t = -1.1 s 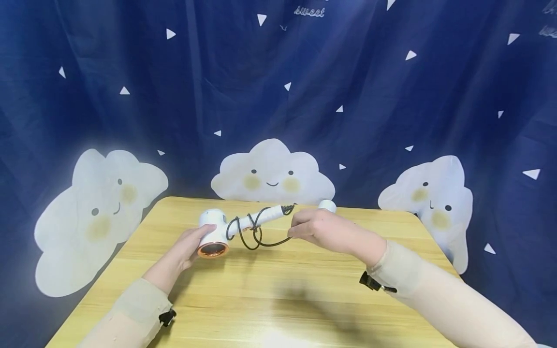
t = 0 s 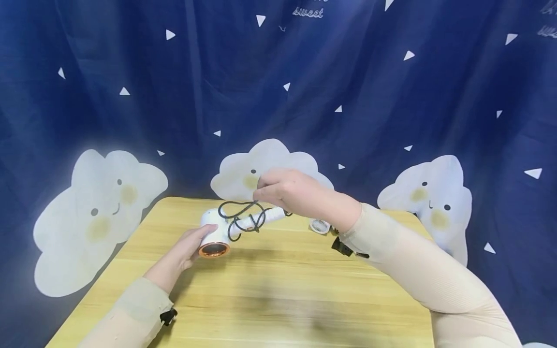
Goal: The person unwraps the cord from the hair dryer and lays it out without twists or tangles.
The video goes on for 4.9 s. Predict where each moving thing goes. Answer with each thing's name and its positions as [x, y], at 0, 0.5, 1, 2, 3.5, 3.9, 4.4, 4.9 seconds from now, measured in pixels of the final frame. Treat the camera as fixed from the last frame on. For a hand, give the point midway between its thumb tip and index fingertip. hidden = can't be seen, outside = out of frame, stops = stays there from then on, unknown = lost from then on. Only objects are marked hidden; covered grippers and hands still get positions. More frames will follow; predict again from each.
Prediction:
right hand: [255, 200] [253, 177] [269, 177] [312, 208] [356, 262] [362, 269] stops

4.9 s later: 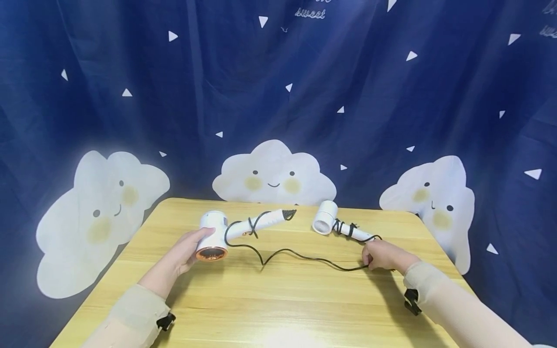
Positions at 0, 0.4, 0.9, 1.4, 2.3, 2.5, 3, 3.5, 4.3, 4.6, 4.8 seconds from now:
right hand: [368, 270] [371, 266] [372, 265] [368, 265] [345, 259] [341, 257] [318, 254] [301, 254] [273, 250] [263, 247] [258, 248]

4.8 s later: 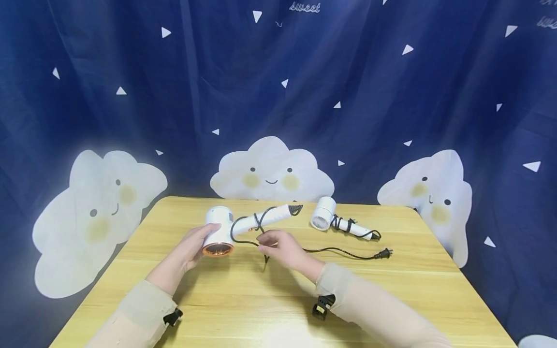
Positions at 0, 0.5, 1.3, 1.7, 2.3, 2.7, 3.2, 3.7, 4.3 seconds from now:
right hand: [255, 245] [252, 251] [253, 242] [257, 231] [264, 212] [269, 198] [274, 192] [283, 195] [285, 215]

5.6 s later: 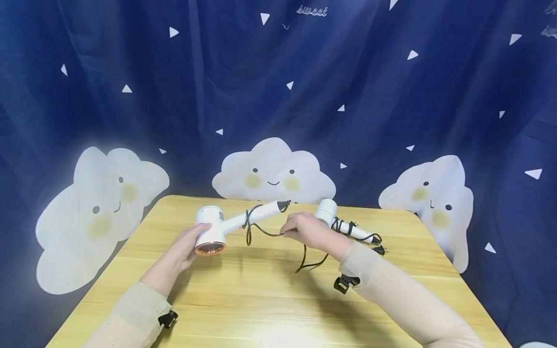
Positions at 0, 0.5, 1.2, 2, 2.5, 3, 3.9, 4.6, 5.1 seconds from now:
right hand: [281, 236] [283, 233] [286, 220] [289, 197] [291, 182] [291, 180] [290, 209] [289, 226] [290, 229]

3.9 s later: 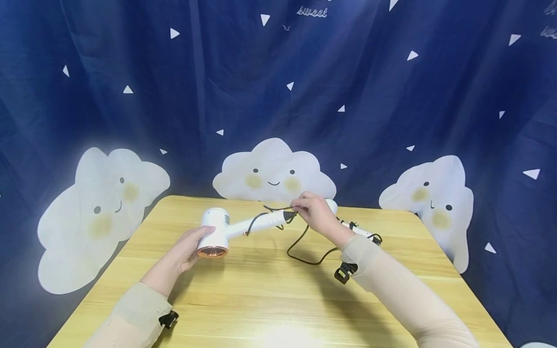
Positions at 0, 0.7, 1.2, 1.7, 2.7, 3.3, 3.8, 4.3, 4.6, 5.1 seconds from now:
right hand: [290, 209] [289, 227] [290, 229] [292, 222] [300, 180] [307, 170] [312, 183] [323, 200] [329, 207] [332, 215]

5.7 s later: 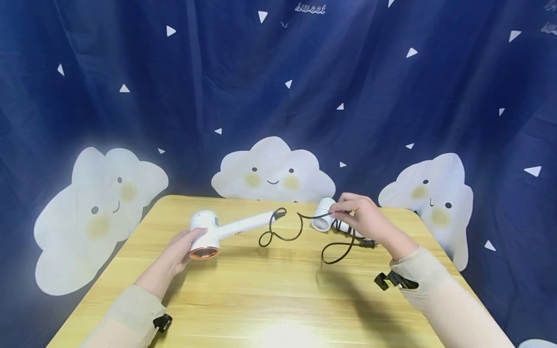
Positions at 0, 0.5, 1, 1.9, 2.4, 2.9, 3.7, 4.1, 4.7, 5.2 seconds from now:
white hair dryer with copper ring and black cord: [212, 234] [207, 235] [196, 237] [182, 239] [176, 240] [171, 243] [161, 250] [158, 254] [154, 258] [152, 258]
left hand: [202, 232] [196, 234] [185, 236] [172, 237] [167, 240] [163, 242] [152, 249] [149, 253] [146, 256] [143, 255]
right hand: [330, 216] [346, 212] [365, 207] [401, 205] [413, 207] [420, 210] [423, 222] [419, 232] [415, 246] [411, 254]

